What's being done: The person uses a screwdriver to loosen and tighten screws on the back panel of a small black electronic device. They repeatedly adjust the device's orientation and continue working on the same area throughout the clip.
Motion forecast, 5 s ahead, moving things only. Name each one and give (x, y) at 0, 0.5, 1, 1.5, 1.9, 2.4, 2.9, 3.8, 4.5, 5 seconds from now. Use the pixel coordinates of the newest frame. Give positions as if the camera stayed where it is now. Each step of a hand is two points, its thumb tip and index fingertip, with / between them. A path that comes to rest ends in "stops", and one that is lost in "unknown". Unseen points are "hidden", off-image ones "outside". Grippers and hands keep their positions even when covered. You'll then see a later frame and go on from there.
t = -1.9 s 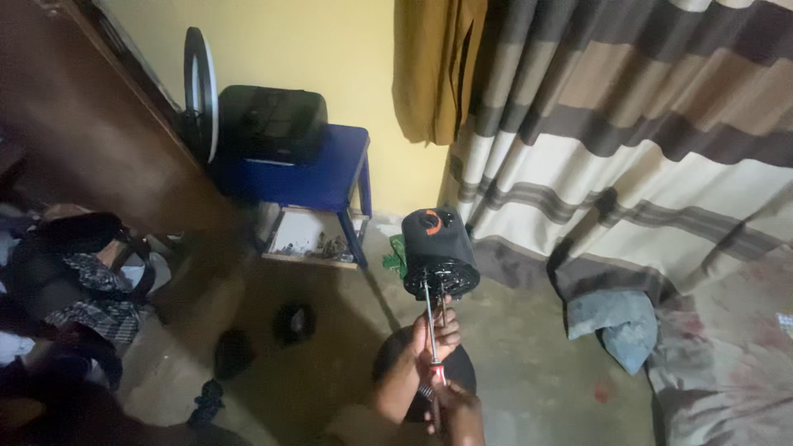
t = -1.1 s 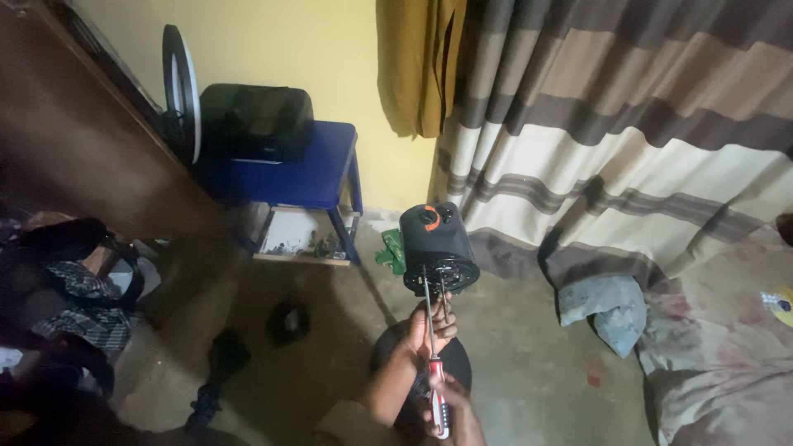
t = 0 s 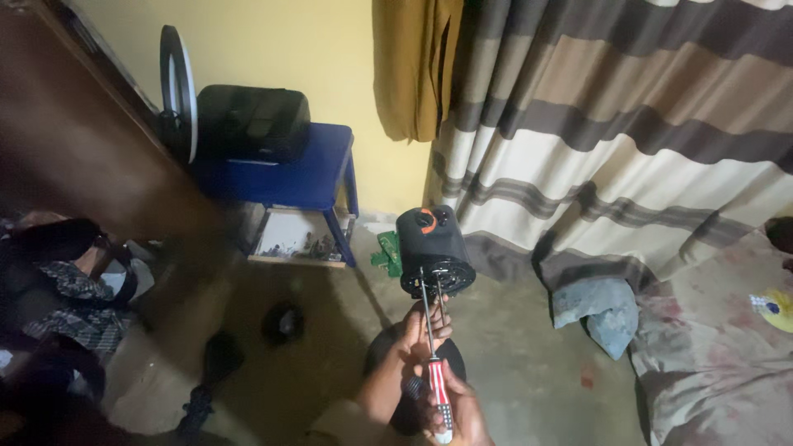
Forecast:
screwdriver with red and white flag-pattern handle: (434, 361) (429, 361) (425, 362) (425, 359) (432, 358) (425, 359) (422, 353) (420, 357) (422, 349) (423, 344)
left hand: (436, 301)/(443, 302) (433, 299)/(442, 297) (431, 302)/(440, 301) (422, 298)/(438, 300) (423, 302)/(442, 297) (421, 311)/(425, 320) (420, 304)/(420, 313) (407, 300)/(427, 309) (409, 322)/(419, 314) (417, 305)/(425, 311)
right hand: (446, 364)/(420, 375) (440, 362)/(418, 371) (425, 373)/(423, 370) (429, 366)/(413, 368) (444, 363)/(424, 369) (440, 357)/(414, 365) (418, 368)/(412, 372) (421, 366)/(414, 369) (413, 369)/(403, 375) (424, 362)/(412, 373)

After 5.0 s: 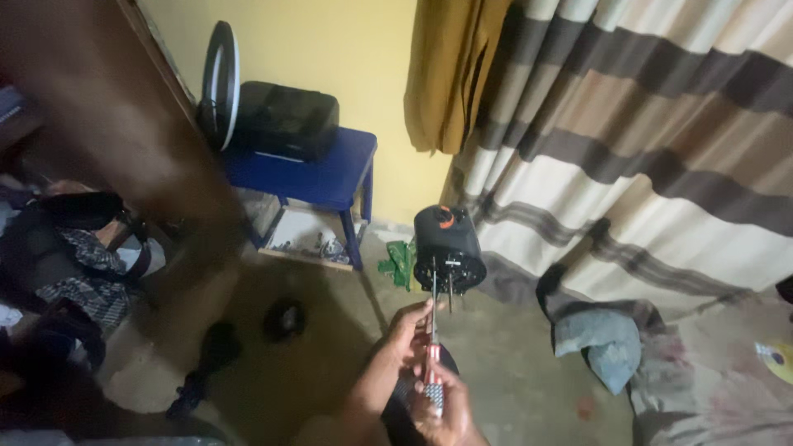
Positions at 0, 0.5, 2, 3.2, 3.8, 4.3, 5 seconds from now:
screwdriver with red and white flag-pattern handle: (432, 346) (432, 355) (442, 373) (438, 360) (450, 363) (483, 392) (495, 337)
left hand: (429, 309)/(435, 316) (430, 301)/(440, 305) (445, 317)/(455, 315) (443, 296)/(451, 299) (443, 294)/(456, 299) (431, 315)/(438, 319) (420, 296)/(465, 291)
right hand: (432, 364)/(419, 374) (428, 374)/(422, 384) (437, 393)/(441, 392) (438, 372)/(431, 376) (448, 381)/(444, 378) (476, 416)/(472, 402) (472, 351)/(477, 347)

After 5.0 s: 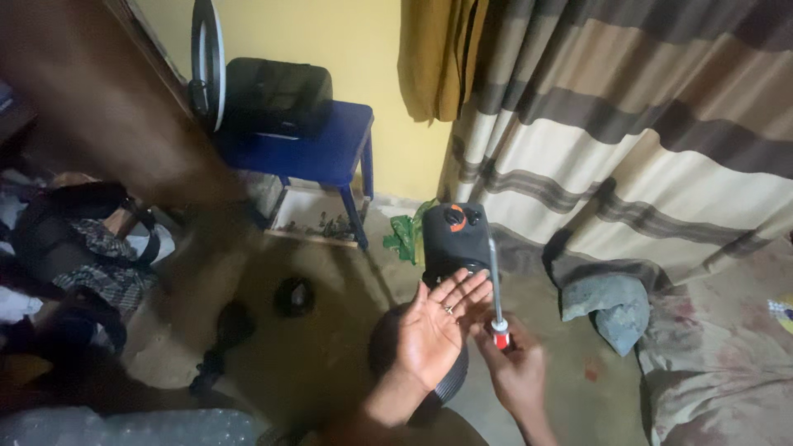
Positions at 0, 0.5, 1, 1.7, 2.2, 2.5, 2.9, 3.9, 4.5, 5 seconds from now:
screwdriver with red and white flag-pattern handle: (498, 316) (495, 310) (472, 302) (474, 312) (488, 303) (469, 301) (465, 315) (492, 320) (490, 349) (485, 376)
small metal screws: (450, 310) (464, 305) hidden hidden (465, 331) (463, 336) hidden hidden hidden hidden
left hand: (419, 279)/(465, 271) (421, 274)/(480, 266) (432, 277)/(495, 269) (430, 273)/(493, 264) (436, 274)/(501, 270) (440, 280)/(498, 276) (443, 280)/(498, 273) (470, 326)/(478, 332) (451, 301)/(453, 307) (452, 281)/(454, 288)
right hand: (475, 331)/(480, 326) (487, 323)/(489, 308) (476, 318)/(486, 302) (477, 336)/(477, 327) (489, 323)/(494, 303) (477, 326)/(487, 309) (473, 339)/(476, 317) (489, 338)/(496, 328) (479, 368)/(478, 348) (479, 395)/(478, 372)

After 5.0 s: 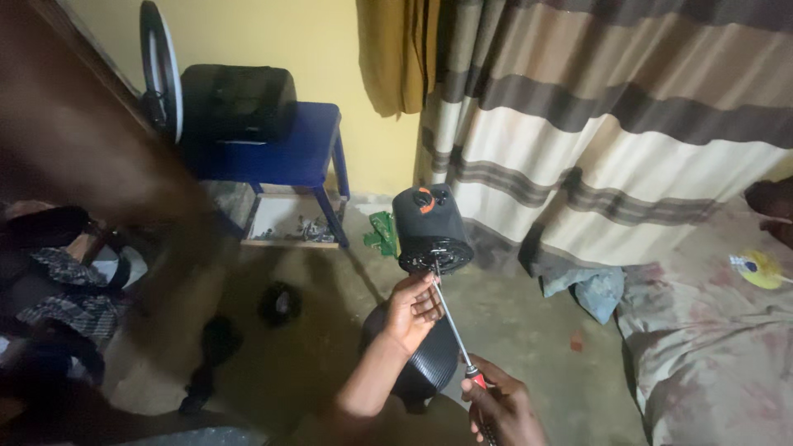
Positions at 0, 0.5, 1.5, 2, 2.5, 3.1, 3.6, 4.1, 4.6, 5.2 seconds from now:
screwdriver with red and white flag-pattern handle: (470, 367) (472, 363) (463, 344) (462, 342) (457, 340) (454, 339) (453, 337) (452, 336) (447, 338) (446, 335)
left hand: (429, 276)/(432, 284) (445, 277)/(442, 283) (443, 270)/(442, 275) (443, 268)/(443, 268) (439, 267)/(445, 272) (439, 267)/(447, 272) (438, 265)/(444, 268) (434, 265)/(442, 269) (432, 268)/(439, 272) (430, 265)/(435, 270)
right hand: (465, 386)/(463, 363) (465, 376)/(465, 360) (458, 354)/(453, 342) (456, 351)/(452, 338) (455, 344)/(445, 337) (439, 366)/(448, 352) (467, 352)/(455, 361) (468, 356)/(455, 358) (464, 355)/(444, 369) (447, 361)/(447, 362)

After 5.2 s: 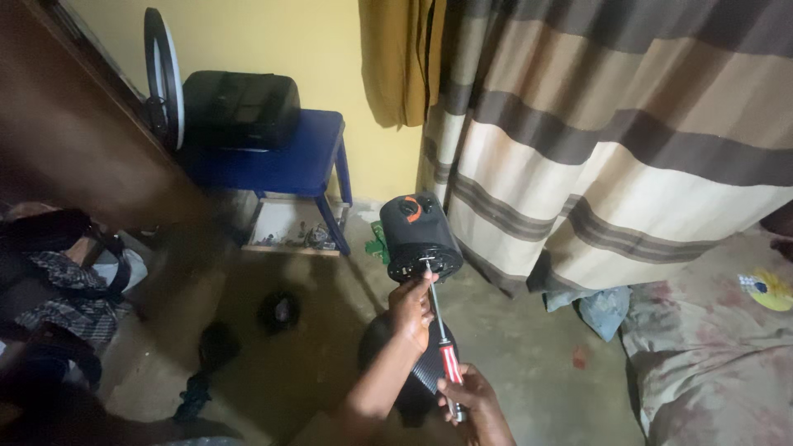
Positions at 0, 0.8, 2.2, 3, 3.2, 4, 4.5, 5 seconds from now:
right hand: (446, 372)/(446, 372) (455, 358)/(447, 370) (441, 363)/(441, 356) (455, 345)/(437, 354) (439, 352)/(441, 356) (449, 350)/(437, 356) (441, 358)/(443, 357) (451, 359)/(441, 363)

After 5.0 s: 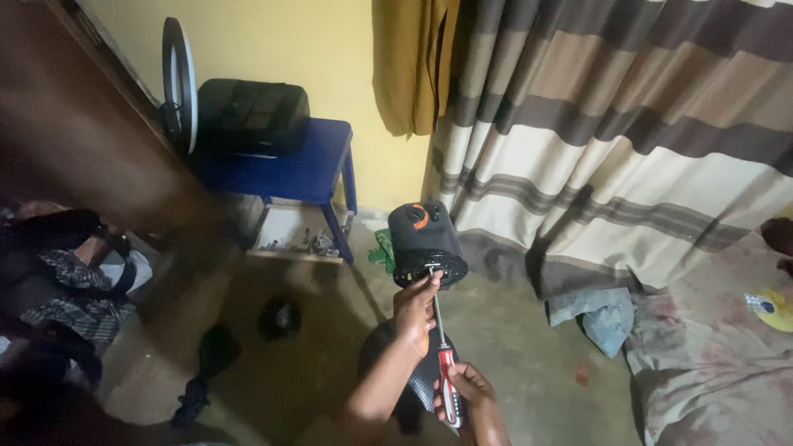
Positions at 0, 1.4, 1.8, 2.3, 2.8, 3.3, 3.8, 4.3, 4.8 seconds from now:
left hand: (437, 280)/(442, 274) (443, 279)/(444, 284) (435, 280)/(440, 286) (433, 277)/(440, 287) (432, 278)/(432, 277) (426, 274)/(435, 280) (419, 277)/(429, 290) (430, 280)/(438, 283) (431, 285)/(439, 290)
right hand: (454, 368)/(444, 372) (465, 371)/(454, 368) (463, 358)/(440, 372) (453, 374)/(441, 373) (449, 363)/(446, 365) (448, 357)/(442, 363) (439, 358)/(441, 366) (466, 353)/(445, 349) (451, 356)/(441, 355)

